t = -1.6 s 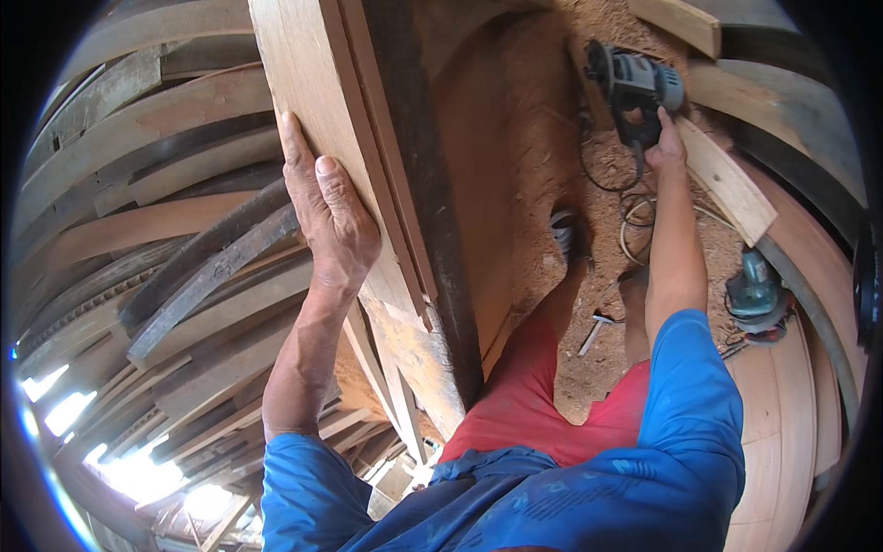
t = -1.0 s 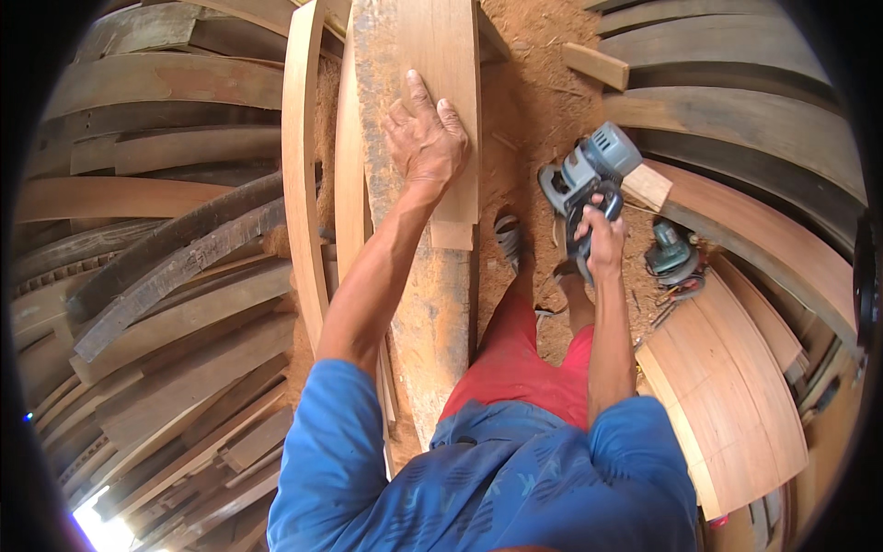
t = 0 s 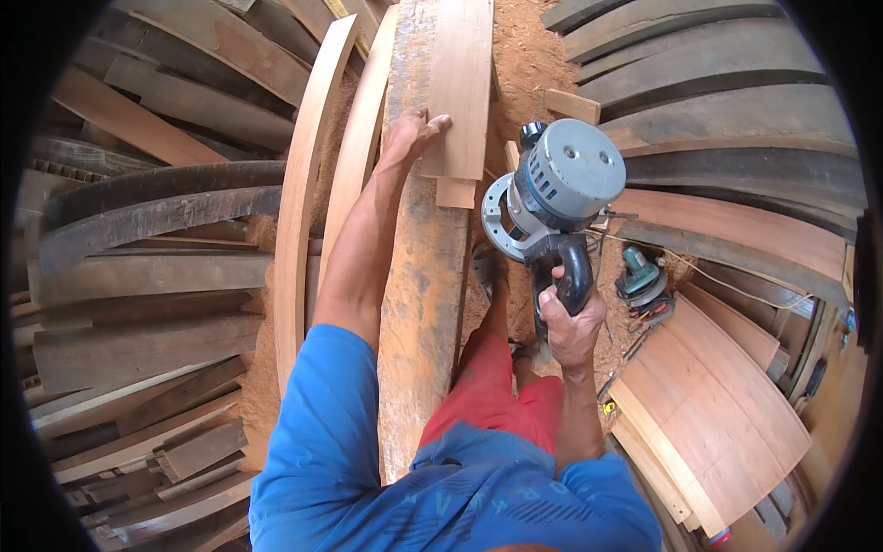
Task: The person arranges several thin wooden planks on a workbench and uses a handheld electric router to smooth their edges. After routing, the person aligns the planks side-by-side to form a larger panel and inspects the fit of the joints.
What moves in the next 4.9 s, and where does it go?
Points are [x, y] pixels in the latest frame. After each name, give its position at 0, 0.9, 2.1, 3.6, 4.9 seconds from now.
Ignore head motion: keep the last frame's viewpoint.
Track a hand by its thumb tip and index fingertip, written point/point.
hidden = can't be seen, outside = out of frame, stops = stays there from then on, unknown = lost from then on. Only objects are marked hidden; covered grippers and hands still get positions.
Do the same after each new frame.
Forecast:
grey-blue electric router: [557, 186] [507, 216] [501, 134] [499, 22] outside
long grooved plank with tenon ends: [459, 76] [466, 70] [466, 67] [468, 48] [472, 27]
left hand: [450, 120]/[427, 113] [449, 117]/[438, 115] [437, 111]/[437, 107] [451, 75]/[441, 71] [458, 46]/[443, 47]
right hand: [545, 294]/[556, 275] [464, 303]/[474, 300] [461, 228]/[469, 225] [476, 108]/[483, 97] outside

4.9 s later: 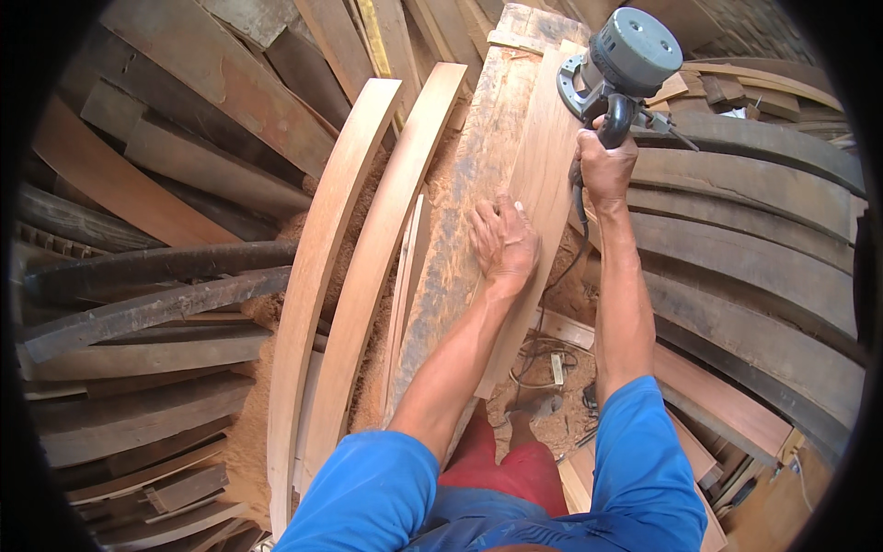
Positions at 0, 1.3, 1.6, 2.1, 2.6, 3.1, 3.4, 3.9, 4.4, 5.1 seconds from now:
grey-blue electric router: [624, 62] [580, 373] [559, 413] [565, 411] [577, 416] [573, 418] [575, 407] [622, 394] [559, 406] [533, 381]
long grooved plank with tenon ends: [541, 186] [522, 201] [512, 231] [490, 244] [448, 264] [468, 269] [489, 281] [517, 236] [513, 246] [522, 252]
left hand: [519, 210]/[500, 198] [541, 219]/[487, 173] [526, 268]/[497, 192] [491, 282]/[473, 228] [410, 250]/[433, 230] [490, 327]/[464, 276] [494, 349]/[495, 300] [539, 242]/[515, 189] [479, 285]/[471, 270] [479, 285]/[475, 264]
right hand: [583, 133]/[589, 128] [572, 397]/[576, 392] [550, 432]/[555, 428] [557, 435]/[561, 429] [569, 440]/[573, 433] [565, 441]/[570, 435] [562, 438]/[568, 430] [587, 460]/[597, 443] [512, 477]/[523, 462] [469, 436]/[477, 437]

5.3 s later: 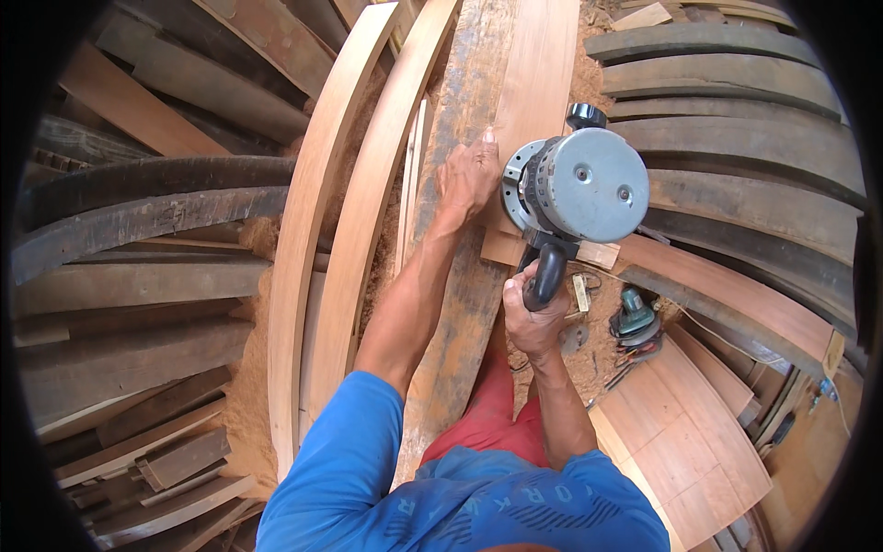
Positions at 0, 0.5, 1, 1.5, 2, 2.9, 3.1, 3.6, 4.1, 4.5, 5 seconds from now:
grey-blue electric router: [579, 189] [591, 96] outside outside outside [632, 66] [601, 111] [573, 170] [587, 193] stops
long grooved plank with tenon ends: [535, 97] [537, 84] [538, 66] [539, 68] [542, 62] [538, 73] [533, 84] [520, 102] [506, 115] [500, 104] [494, 111]
left hand: [493, 141]/[489, 141] [491, 92]/[497, 121] [513, 86]/[500, 103] [526, 80]/[503, 90] [529, 85]/[502, 90] [517, 81]/[488, 90] [517, 74]/[487, 84] [512, 63]/[474, 79] [504, 57]/[470, 68] [506, 53]/[469, 53] [513, 49]/[477, 40]
right hand: [513, 282]/[524, 280] [525, 243]/[537, 234] [546, 161]/[557, 152] [568, 74]/[575, 63] [575, 8]/[578, 2] [620, 102]/[619, 107] [586, 141]/[587, 145] [563, 207]/[558, 209] [562, 251]/[562, 254] [595, 293]/[599, 294] [596, 261]/[602, 241]

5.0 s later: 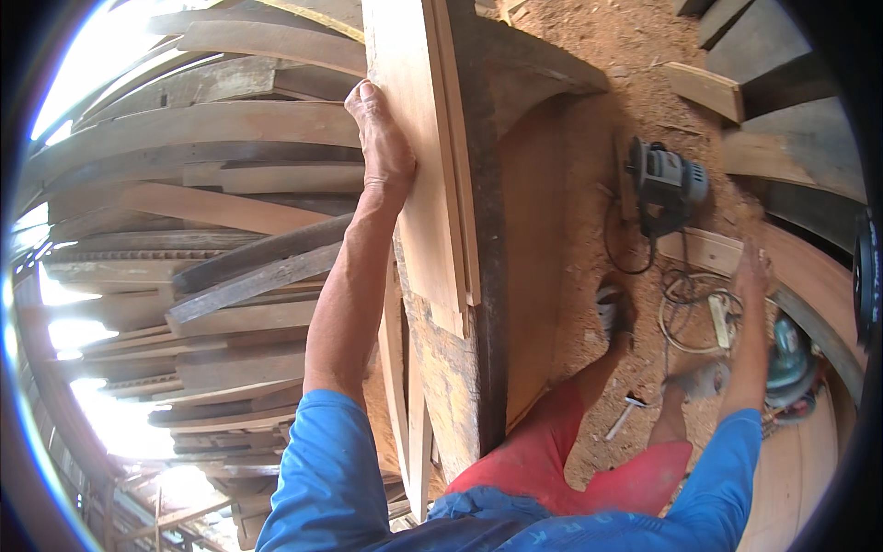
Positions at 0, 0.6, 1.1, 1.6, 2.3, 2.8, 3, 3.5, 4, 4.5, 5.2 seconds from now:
long grooved plank with tenon ends: [425, 145] [425, 109] [433, 134] [454, 262] [479, 273] [478, 275] [475, 281] [469, 297] [472, 305] [479, 308] [467, 312]
short pale grooved plank: [706, 251] [705, 300] [629, 519] [373, 396] [396, 387] [435, 377] [462, 375] [401, 427] [368, 476] [478, 424] [503, 410]
left hand: [361, 89]/[370, 83] [424, 82]/[373, 74] [427, 171]/[420, 122] [444, 327]/[457, 238] [473, 327]/[492, 261] [476, 329]/[484, 262] [473, 335]/[488, 269] [453, 329]/[483, 275] [459, 338]/[485, 285] [465, 358]/[488, 300] [462, 374]/[477, 307]
right hand: [743, 273]/[751, 239] [717, 332]/[721, 328] [626, 516]/[655, 476] [449, 463]/[479, 431] [442, 461]/[480, 447] [451, 451]/[490, 435] [454, 434]/[486, 407] [361, 489]/[417, 419] outside/[362, 450] [361, 489]/[490, 406] [435, 449]/[474, 440]

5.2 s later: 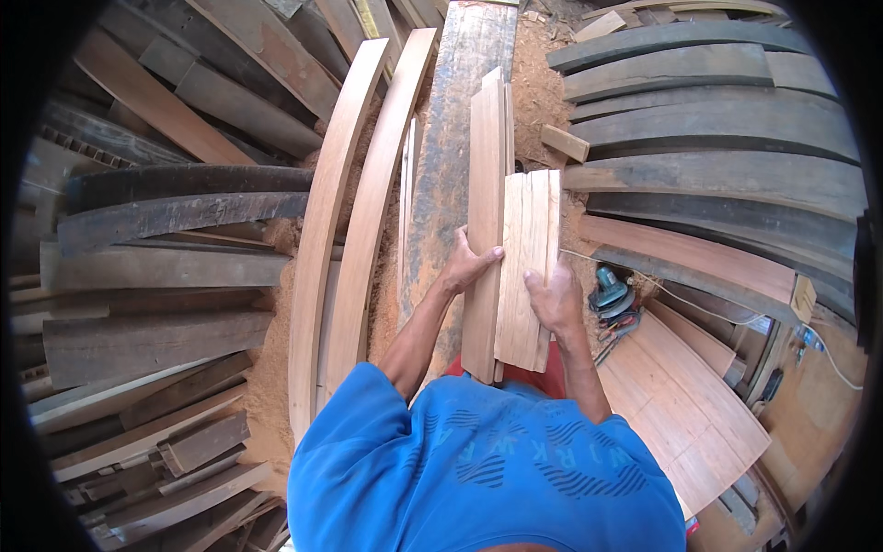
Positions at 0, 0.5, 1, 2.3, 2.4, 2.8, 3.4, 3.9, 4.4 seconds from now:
long grooved plank with tenon ends: [487, 221] [487, 212] [594, 210] [588, 214] [594, 210] [575, 211] [602, 325] [556, 345] [551, 330]
short pale grooved plank: [528, 266] [525, 266] [526, 274] [576, 296] [577, 288] [592, 228] [589, 213] stops
left hand: [503, 249]/[471, 228] [505, 249]/[472, 225] [514, 256]/[487, 234] [464, 232]/[421, 210] [465, 236]/[428, 214] [459, 238]/[424, 212] [473, 233]/[444, 207] [486, 249]/[477, 219] [478, 265]/[476, 241]
right hand: [532, 273]/[547, 262] [523, 274]/[543, 264] [536, 289]/[553, 282] [595, 300]/[599, 297] [599, 288]/[601, 283] [625, 226]/[624, 216] [554, 367]/[550, 370] [519, 388]/[517, 388] [531, 414]/[526, 410]

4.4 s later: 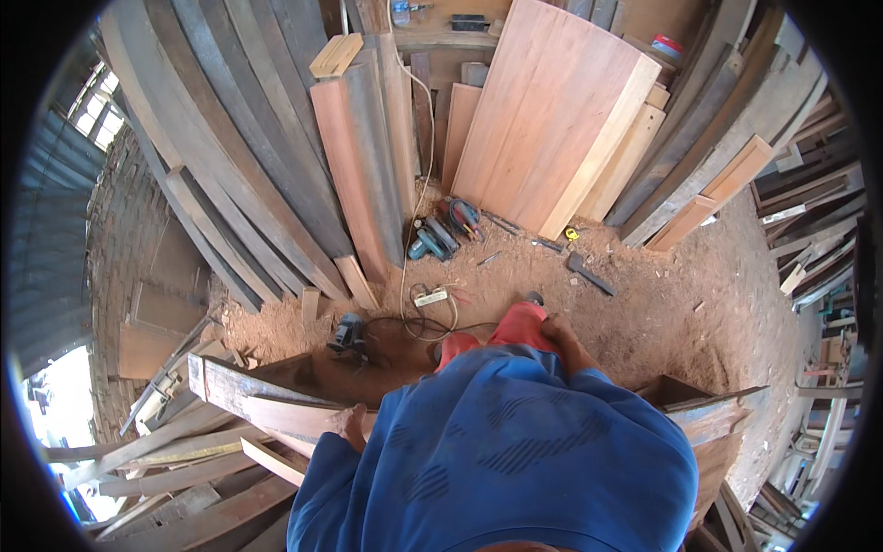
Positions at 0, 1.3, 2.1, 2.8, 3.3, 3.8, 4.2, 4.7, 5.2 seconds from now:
long grooved plank with tenon ends: [301, 420] [389, 364] stops
large joined wooden panel: [549, 117] [549, 117] [549, 117] [539, 108] [543, 106] [529, 102] [529, 111] [516, 116] [507, 118]
left hand: [381, 397]/[367, 396] [496, 308]/[491, 309] [507, 227]/[505, 231] [558, 270]/[550, 273] [588, 214]/[573, 213] [625, 151]/[605, 137] [652, 115]/[622, 86] [636, 115]/[613, 86] [632, 116]/[608, 93]
right hand: [543, 322]/[543, 324] [621, 297]/[620, 300] [644, 197]/[645, 198] [647, 67]/[644, 66] [642, 64]/[638, 62] [640, 60]/[632, 55] [639, 59]/[625, 50] [638, 65]/[627, 61] [640, 72]/[630, 67]

